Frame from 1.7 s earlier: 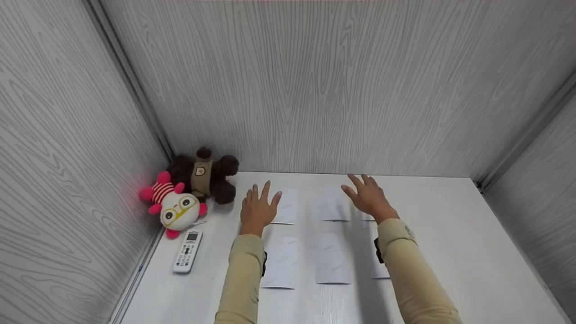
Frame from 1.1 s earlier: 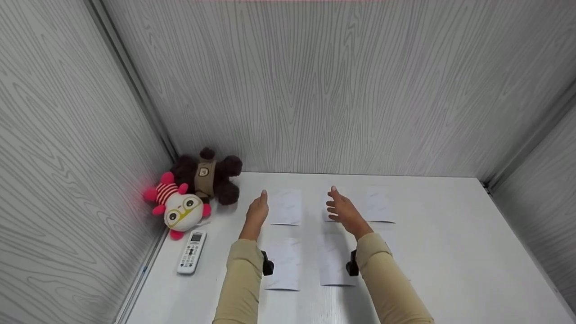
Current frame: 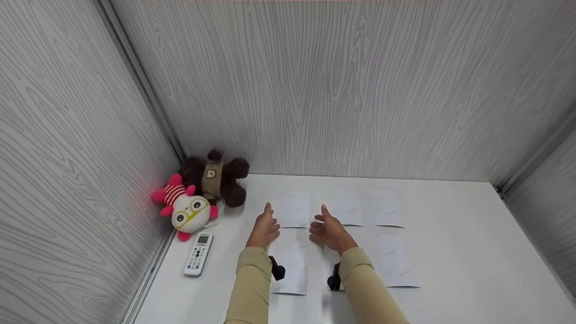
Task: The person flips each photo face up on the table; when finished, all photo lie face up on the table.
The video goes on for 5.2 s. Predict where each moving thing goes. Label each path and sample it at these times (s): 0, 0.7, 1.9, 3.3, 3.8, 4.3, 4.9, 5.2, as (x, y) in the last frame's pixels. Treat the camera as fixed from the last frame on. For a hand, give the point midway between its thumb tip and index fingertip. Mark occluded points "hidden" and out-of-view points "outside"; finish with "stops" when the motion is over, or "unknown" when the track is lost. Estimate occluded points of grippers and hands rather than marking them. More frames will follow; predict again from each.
family portrait photo: (294, 210) (295, 210) (297, 208) (303, 204) (304, 210) (306, 211) (302, 218) (301, 217)
left hand: (268, 205) (270, 205) (282, 209) (283, 190) (282, 190) (287, 206) (282, 207) (276, 215)
right hand: (315, 208) (312, 208) (318, 203) (318, 196) (317, 199) (319, 202) (314, 206) (318, 209)

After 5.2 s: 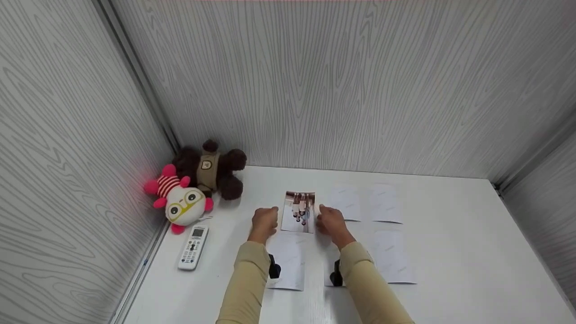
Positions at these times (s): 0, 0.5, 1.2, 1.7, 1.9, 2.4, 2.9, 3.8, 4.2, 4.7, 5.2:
family portrait photo: (299, 212) (296, 207) (296, 207) (296, 207) (296, 207) (298, 208) (303, 205) (308, 196) (303, 202) (308, 200) (307, 194)
left hand: (273, 209) (275, 209) (273, 198) (279, 198) (276, 201) (282, 209) (284, 203) (283, 196) (279, 193) (282, 195) (293, 199)
right hand: (316, 203) (309, 204) (321, 196) (346, 196) (332, 199) (314, 207) (314, 206) (319, 196) (327, 195) (325, 197) (319, 198)

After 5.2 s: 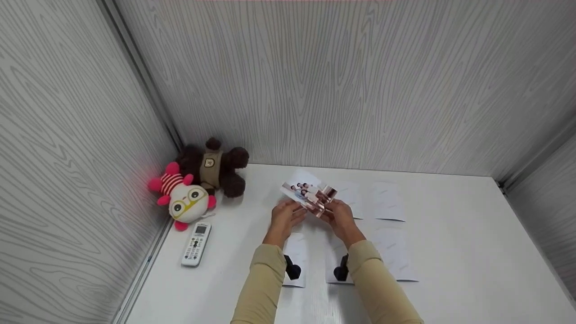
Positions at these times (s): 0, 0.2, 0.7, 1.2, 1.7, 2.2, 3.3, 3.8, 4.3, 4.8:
family portrait photo: (309, 192) (308, 191) (305, 197) (306, 194) (302, 202) (297, 203) stops
left hand: (295, 197) (296, 197) (287, 193) (287, 200) (283, 201) (280, 203) (302, 188) (317, 193) (323, 199) (325, 200)
right hand: (321, 196) (321, 196) (321, 200) (319, 200) (313, 208) (307, 210) (352, 196) (362, 197) (360, 200) (359, 206)

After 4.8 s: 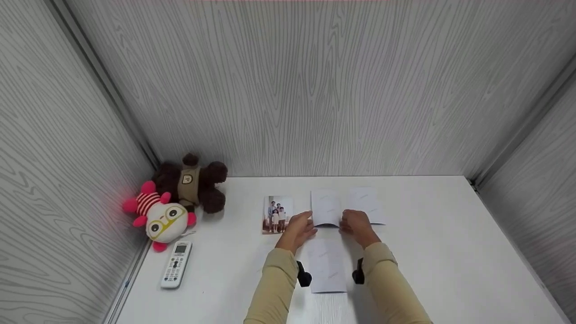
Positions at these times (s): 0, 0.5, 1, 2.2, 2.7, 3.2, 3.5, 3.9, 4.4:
left hand: (306, 209) (312, 213) (308, 199) (301, 189) (305, 196) (311, 200) (311, 201) (298, 200) (296, 200)
right hand: (340, 213) (337, 206) (339, 196) (333, 193) (332, 196) (337, 192) (338, 192) (341, 193) (335, 197)

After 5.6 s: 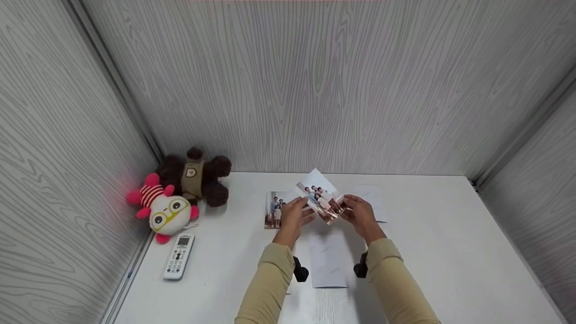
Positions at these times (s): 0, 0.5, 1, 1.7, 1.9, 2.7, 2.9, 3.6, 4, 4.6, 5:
left hand: (301, 193) (306, 195) (312, 204) (310, 206) (308, 208) (302, 209) (301, 209) (300, 205) (312, 203) (338, 205) (341, 205)
right hand: (340, 194) (334, 199) (337, 198) (336, 206) (336, 206) (335, 209) (336, 209) (341, 207) (357, 205) (386, 206) (387, 205)

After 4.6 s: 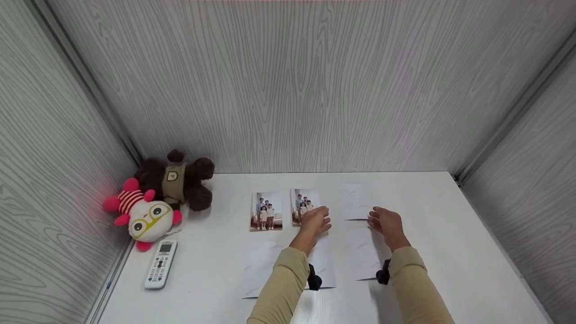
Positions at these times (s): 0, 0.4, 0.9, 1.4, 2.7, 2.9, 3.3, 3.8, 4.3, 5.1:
dark close-up portrait photo: (356, 202) (356, 202) (357, 202) (355, 203) (352, 206) (352, 206) (352, 205) (350, 200) (346, 197) (345, 198)
right hand: (371, 204) (372, 203) (366, 201) (358, 208) (366, 203) (366, 203) (364, 205) (364, 200) (357, 192) (356, 185)

